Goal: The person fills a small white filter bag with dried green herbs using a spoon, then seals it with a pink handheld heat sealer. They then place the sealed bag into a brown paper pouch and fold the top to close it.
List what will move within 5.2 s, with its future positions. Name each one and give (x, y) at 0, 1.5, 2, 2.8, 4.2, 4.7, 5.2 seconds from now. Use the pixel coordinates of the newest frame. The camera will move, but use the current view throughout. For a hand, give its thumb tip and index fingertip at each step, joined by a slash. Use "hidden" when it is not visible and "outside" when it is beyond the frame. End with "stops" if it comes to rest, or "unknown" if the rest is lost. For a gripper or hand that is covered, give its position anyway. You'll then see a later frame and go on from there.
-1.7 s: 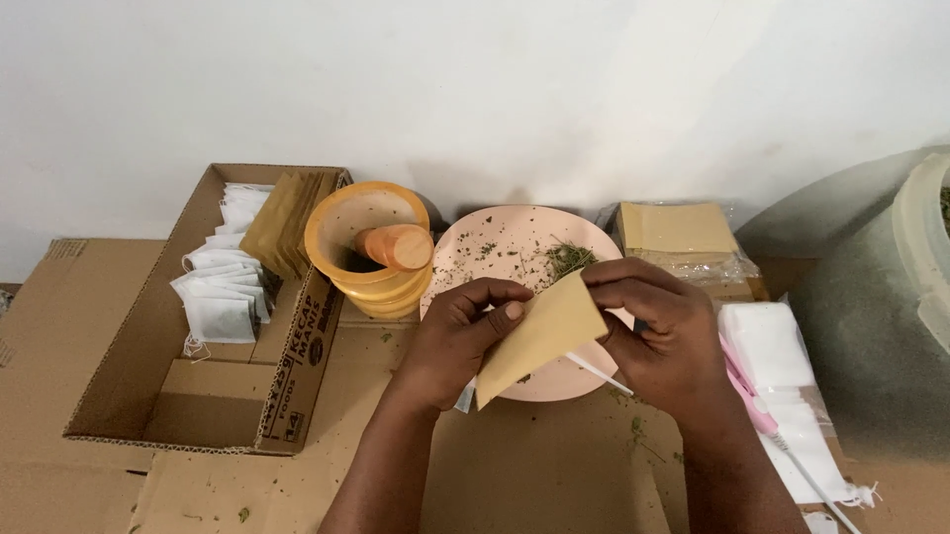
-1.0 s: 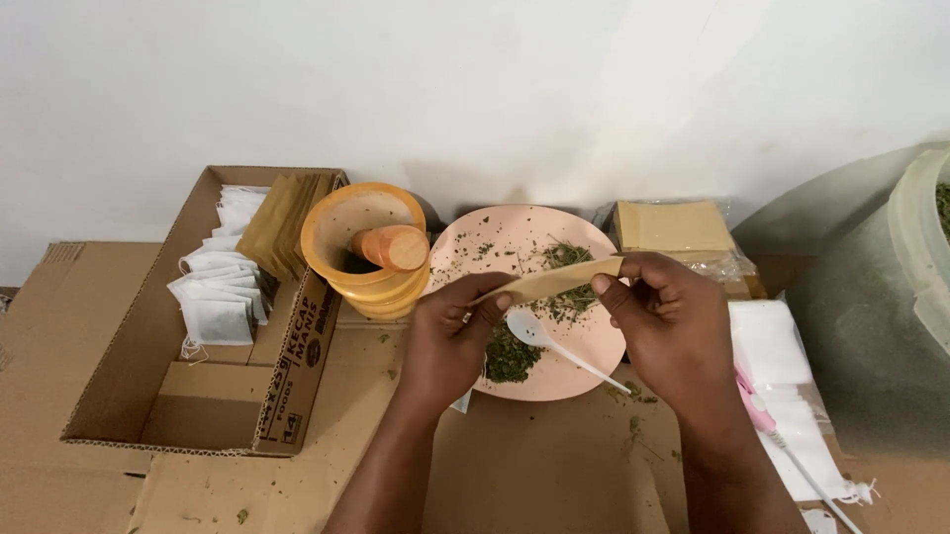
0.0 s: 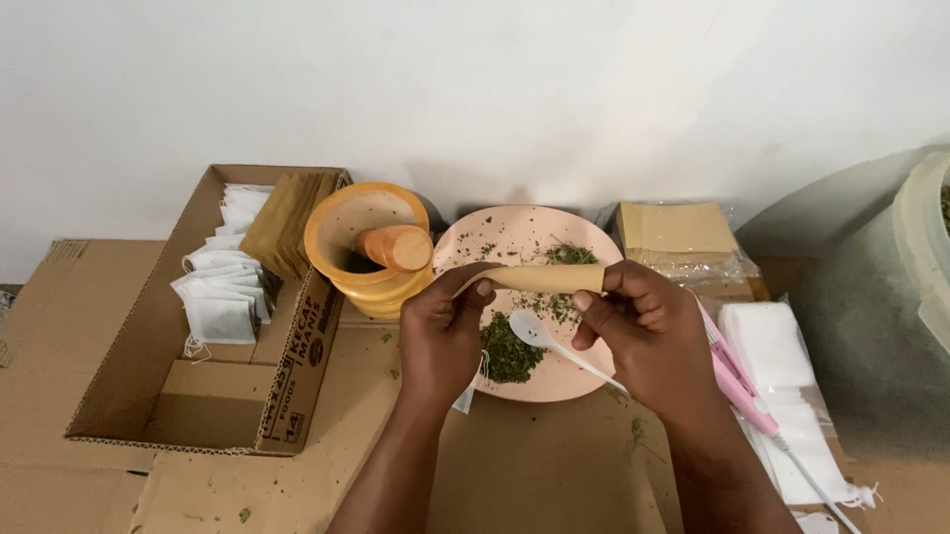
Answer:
brown paper pouch: (540, 279) (549, 294) (519, 346) (501, 338) (419, 346) (443, 339) (450, 341)
filled white filter bag: (465, 398) hidden hidden hidden (461, 374) (514, 319) (505, 322)
left hand: (479, 283)/(493, 267) (534, 352)/(533, 263) (538, 394)/(548, 288) (513, 372)/(521, 300) (436, 370)/(438, 306) (447, 369)/(447, 299) (451, 372)/(455, 302)
right hand: (583, 301)/(580, 298) (566, 315)/(567, 322) (547, 366)/(566, 375) (549, 367)/(530, 357) (464, 353)/(461, 339) (538, 299)/(534, 295) (525, 305)/(521, 303)

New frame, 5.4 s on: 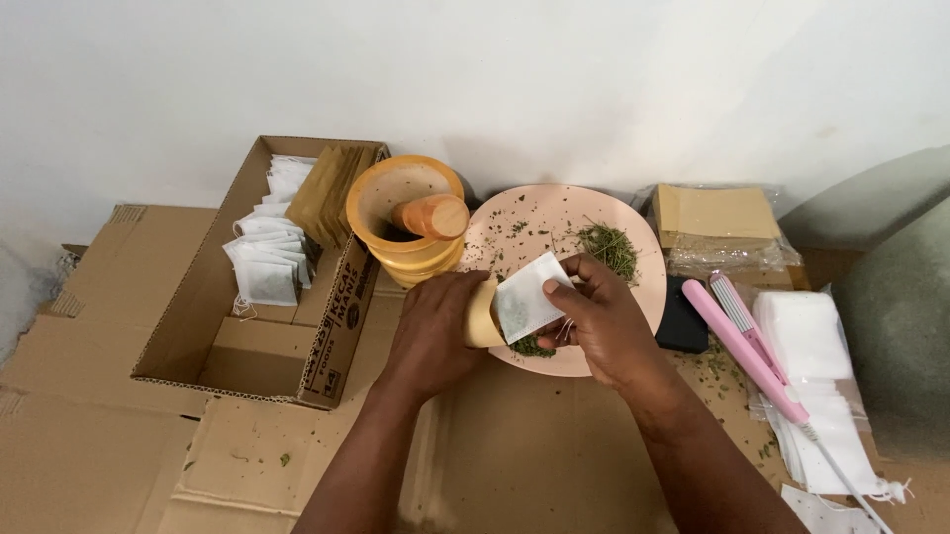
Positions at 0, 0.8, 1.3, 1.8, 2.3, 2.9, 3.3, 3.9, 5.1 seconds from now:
brown paper pouch: (481, 314) (487, 316) (489, 318) (490, 318) (492, 318) (517, 299) (530, 307) (534, 289) (538, 284)
filled white filter bag: (531, 297) (534, 299) (531, 301) (532, 295) (536, 297) (574, 275) (588, 304) (577, 295) (579, 287)
left hand: (480, 343)/(486, 274) (485, 355)/(487, 275) (486, 356)/(486, 271) (490, 361)/(488, 271) (498, 361)/(491, 272) (518, 332)/(553, 255) (530, 343)/(579, 284) (544, 295)/(571, 276) (548, 291)/(571, 272)
right hand: (548, 282)/(545, 281) (521, 306)/(539, 288) (514, 313)/(538, 286) (516, 311)/(541, 281) (513, 316)/(535, 287) (565, 307)/(612, 195) (573, 308)/(567, 291) (587, 293)/(572, 284) (610, 297)/(581, 277)

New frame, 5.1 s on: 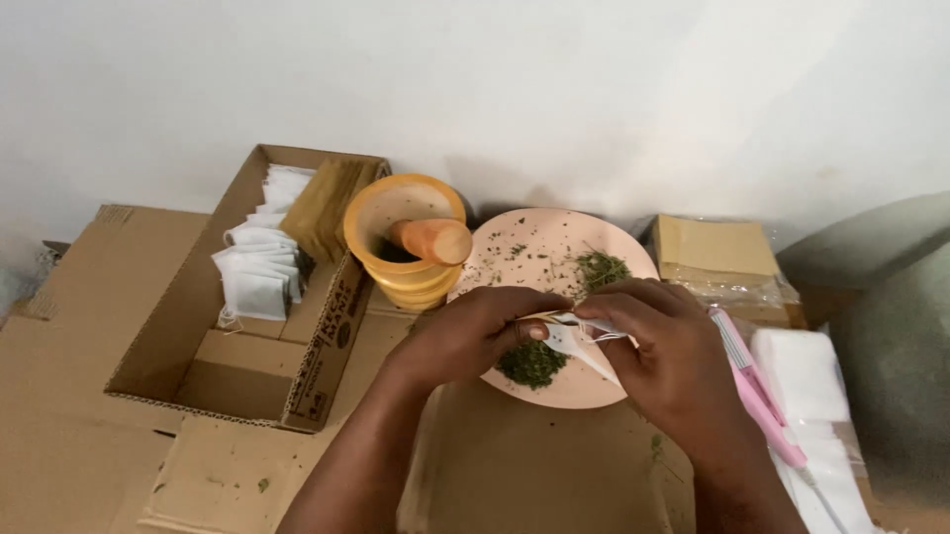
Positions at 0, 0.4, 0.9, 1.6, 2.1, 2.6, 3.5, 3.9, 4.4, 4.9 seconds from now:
filled white filter bag: (579, 322) (582, 320) (575, 327) (573, 335) (572, 335) (571, 334) (569, 330) (569, 336) stops
left hand: (548, 325)/(570, 305) (546, 333)/(571, 301) (549, 336)/(576, 305) (552, 329)/(576, 297) (551, 331)/(574, 295) (553, 323)/(577, 291) (538, 322)/(561, 294) (538, 324)/(565, 295) (541, 326)/(567, 295) (514, 328)/(561, 304)
right hand: (611, 333)/(582, 311) (595, 320)/(578, 302) (581, 325)/(568, 317) (573, 333)/(554, 318) (565, 337)/(549, 319) (565, 332)/(552, 320) (574, 332)/(560, 315) (572, 339)/(555, 323) (576, 336)/(556, 324) (571, 350)/(547, 330)

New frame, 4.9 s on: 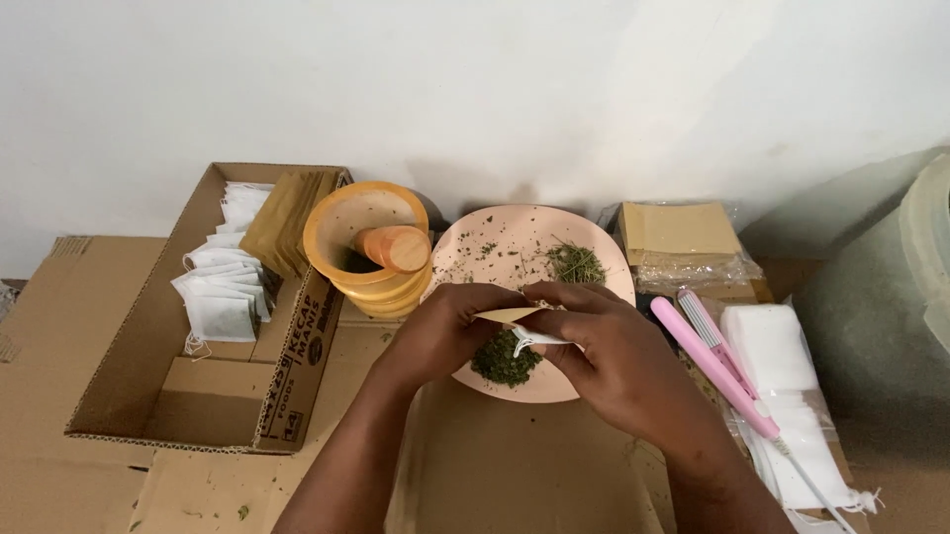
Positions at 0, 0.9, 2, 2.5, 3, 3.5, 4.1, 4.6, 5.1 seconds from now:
brown paper pouch: (509, 314) (512, 318) (516, 319) (526, 327) (528, 322) (532, 327) (526, 341) (518, 333) (511, 328)
left hand: (488, 328)/(531, 300) (509, 326)/(540, 309) (515, 327)/(538, 311) (524, 335)/(545, 316) (508, 330)/(524, 298) (508, 335)/(536, 302) (506, 355)/(544, 323) (481, 348)/(531, 312) (482, 344)/(529, 305)
right hand: (541, 346)/(518, 327) (534, 346)/(546, 349) (538, 348)/(548, 349) (551, 360)/(571, 363) (565, 350)/(588, 370) (542, 354)/(600, 384) (542, 367)/(529, 281) (550, 360)/(566, 367) (556, 347)/(554, 359)

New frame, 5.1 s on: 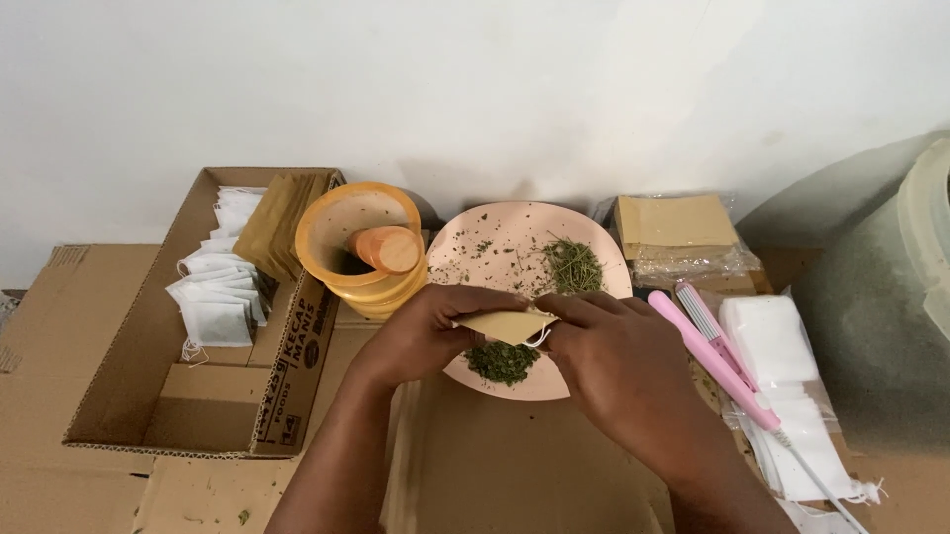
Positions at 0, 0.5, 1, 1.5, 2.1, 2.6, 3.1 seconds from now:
brown paper pouch: (506, 326) (496, 324) (499, 327) (499, 327) (500, 332) (516, 293) (493, 315)
left hand: (479, 343)/(524, 302) (494, 324)/(515, 296) (492, 321)/(517, 294) (505, 326)/(517, 289) (493, 328)/(529, 295) (453, 261)/(483, 227) (448, 258)/(459, 242)
right hand: (552, 344)/(550, 356) (533, 342)/(513, 339) (546, 354)/(511, 346) (517, 355)/(498, 345) (526, 364)/(519, 373) (559, 339)/(542, 340) (540, 361)/(523, 380)

